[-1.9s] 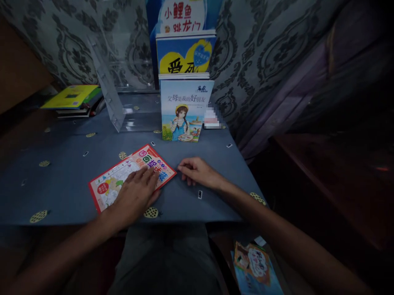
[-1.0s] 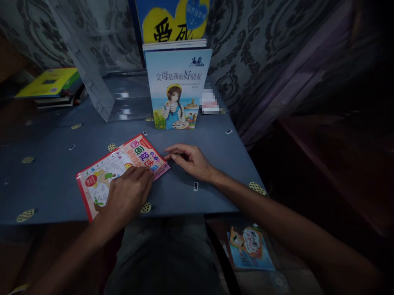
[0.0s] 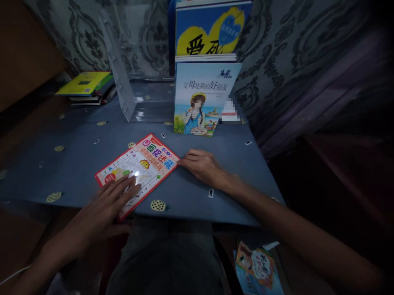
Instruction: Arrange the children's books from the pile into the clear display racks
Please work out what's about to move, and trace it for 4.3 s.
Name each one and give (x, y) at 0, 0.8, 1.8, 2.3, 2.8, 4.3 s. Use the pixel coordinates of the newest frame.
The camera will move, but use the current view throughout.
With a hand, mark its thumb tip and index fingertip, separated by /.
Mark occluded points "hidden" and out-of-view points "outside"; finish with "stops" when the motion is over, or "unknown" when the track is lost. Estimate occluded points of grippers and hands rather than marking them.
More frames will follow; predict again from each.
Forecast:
left hand: (132, 219)/(140, 186) (134, 210)/(139, 204) (145, 201)/(150, 202) (142, 206)/(149, 205) (143, 204)/(150, 201) (124, 151)/(126, 150)
right hand: (180, 164)/(175, 167) (171, 155)/(164, 152) (157, 183)/(146, 182) (158, 202)/(146, 202) (158, 219)/(151, 217) (133, 176)/(135, 157)

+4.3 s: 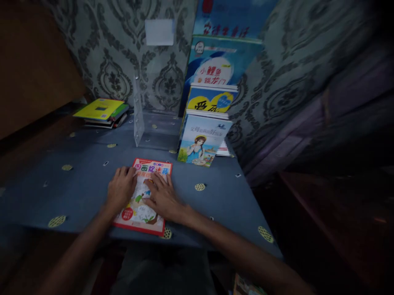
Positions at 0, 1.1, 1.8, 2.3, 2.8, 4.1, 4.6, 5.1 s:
red-bordered picture puzzle book: (145, 195) (150, 190) (144, 194) (147, 186) (147, 174) (144, 172) stops
left hand: (135, 175)/(135, 173) (134, 176)/(136, 173) (139, 175)/(140, 169) (138, 165)/(136, 161) (130, 151)/(136, 149) (120, 148)/(147, 153) (120, 147)/(144, 150) (120, 147)/(143, 150)
right hand: (141, 200)/(144, 181) (151, 188)/(158, 168) (150, 187)/(157, 170) (154, 177)/(163, 160) (160, 171)/(156, 169) stops

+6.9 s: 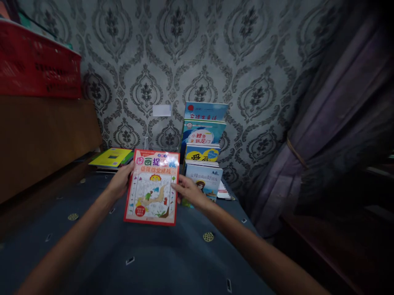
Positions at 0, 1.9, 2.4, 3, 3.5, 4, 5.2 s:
red-bordered picture puzzle book: (153, 187) (162, 111) (161, 117) (163, 122) stops
left hand: (140, 161)/(144, 165) (145, 97)/(145, 106) (146, 103)/(146, 111) (150, 106)/(150, 115) (150, 111)/(151, 121) (151, 119)/(153, 121) (153, 118)/(154, 122)

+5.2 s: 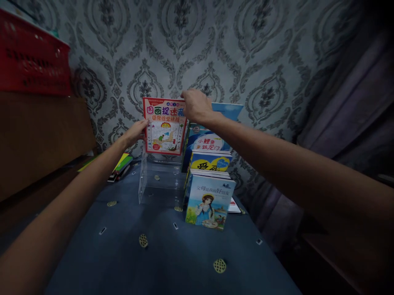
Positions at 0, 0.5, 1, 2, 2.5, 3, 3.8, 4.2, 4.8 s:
yellow book with red edge: (117, 163) (117, 163) (117, 163) (101, 166) (97, 184) (98, 234) (137, 265) (154, 281) (154, 275)
left hand: (152, 119)/(153, 124) (153, 120)/(154, 125) (123, 146)/(120, 150) (104, 174)/(109, 171) (121, 190)/(120, 184) (139, 221)/(134, 220) (117, 229)/(114, 225) (148, 248)/(154, 236) (129, 233)/(135, 218)
right hand: (183, 103)/(180, 101) (186, 103)/(181, 101) (147, 220)/(133, 222) (141, 277)/(130, 278) (140, 265)/(133, 265) (145, 249)/(145, 238) (167, 234)/(162, 231) (159, 249)/(152, 240) (159, 249)/(152, 240)

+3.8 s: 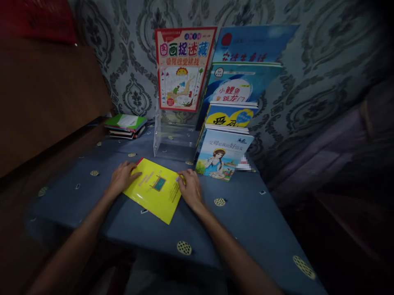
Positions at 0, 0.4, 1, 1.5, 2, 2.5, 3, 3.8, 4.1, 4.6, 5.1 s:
yellow book with red edge: (155, 188) (167, 200) (166, 199) (178, 207) (182, 206) (183, 206) (183, 205) (180, 206) (178, 212) (173, 212) (170, 214)
left hand: (139, 172)/(136, 169) (164, 185)/(168, 178) (148, 175)/(152, 166) (168, 185)/(171, 182) (169, 186)/(174, 181) (172, 186)/(175, 181) (189, 239)/(194, 219) (164, 229)/(181, 225) (156, 226)/(167, 221) (154, 211)/(151, 197) (153, 210)/(150, 197)
right hand: (179, 178)/(175, 176) (172, 186)/(167, 181) (172, 187)/(167, 181) (180, 191)/(175, 187) (202, 191)/(199, 188) (204, 190)/(199, 187) (208, 188)/(201, 185) (209, 188)/(208, 195) (205, 191)/(211, 203) (170, 197)/(167, 196) (146, 192)/(144, 181)

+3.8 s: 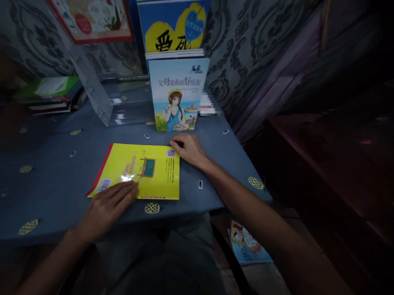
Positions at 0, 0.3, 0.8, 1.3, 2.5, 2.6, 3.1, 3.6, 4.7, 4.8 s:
yellow book with red edge: (139, 171) (139, 177) (135, 179) (135, 182) (133, 182) (134, 180) (131, 181) (128, 177) (130, 174) (127, 175)
left hand: (126, 199)/(142, 189) (117, 200)/(130, 190) (114, 186)/(109, 172) (114, 185)/(108, 173) (140, 144)/(148, 143) (140, 145)/(148, 144) (140, 145)/(148, 143) (140, 142)/(148, 142) (114, 155)/(113, 145) (113, 154)/(114, 145)
right hand: (171, 142)/(173, 150) (167, 147)/(176, 157) (124, 166)/(125, 166) (99, 170)/(96, 159) (157, 148)/(143, 139) (160, 151)/(144, 143) (167, 219)/(153, 200) (159, 211)/(146, 203) (143, 147)/(142, 138) (143, 148)/(142, 139)

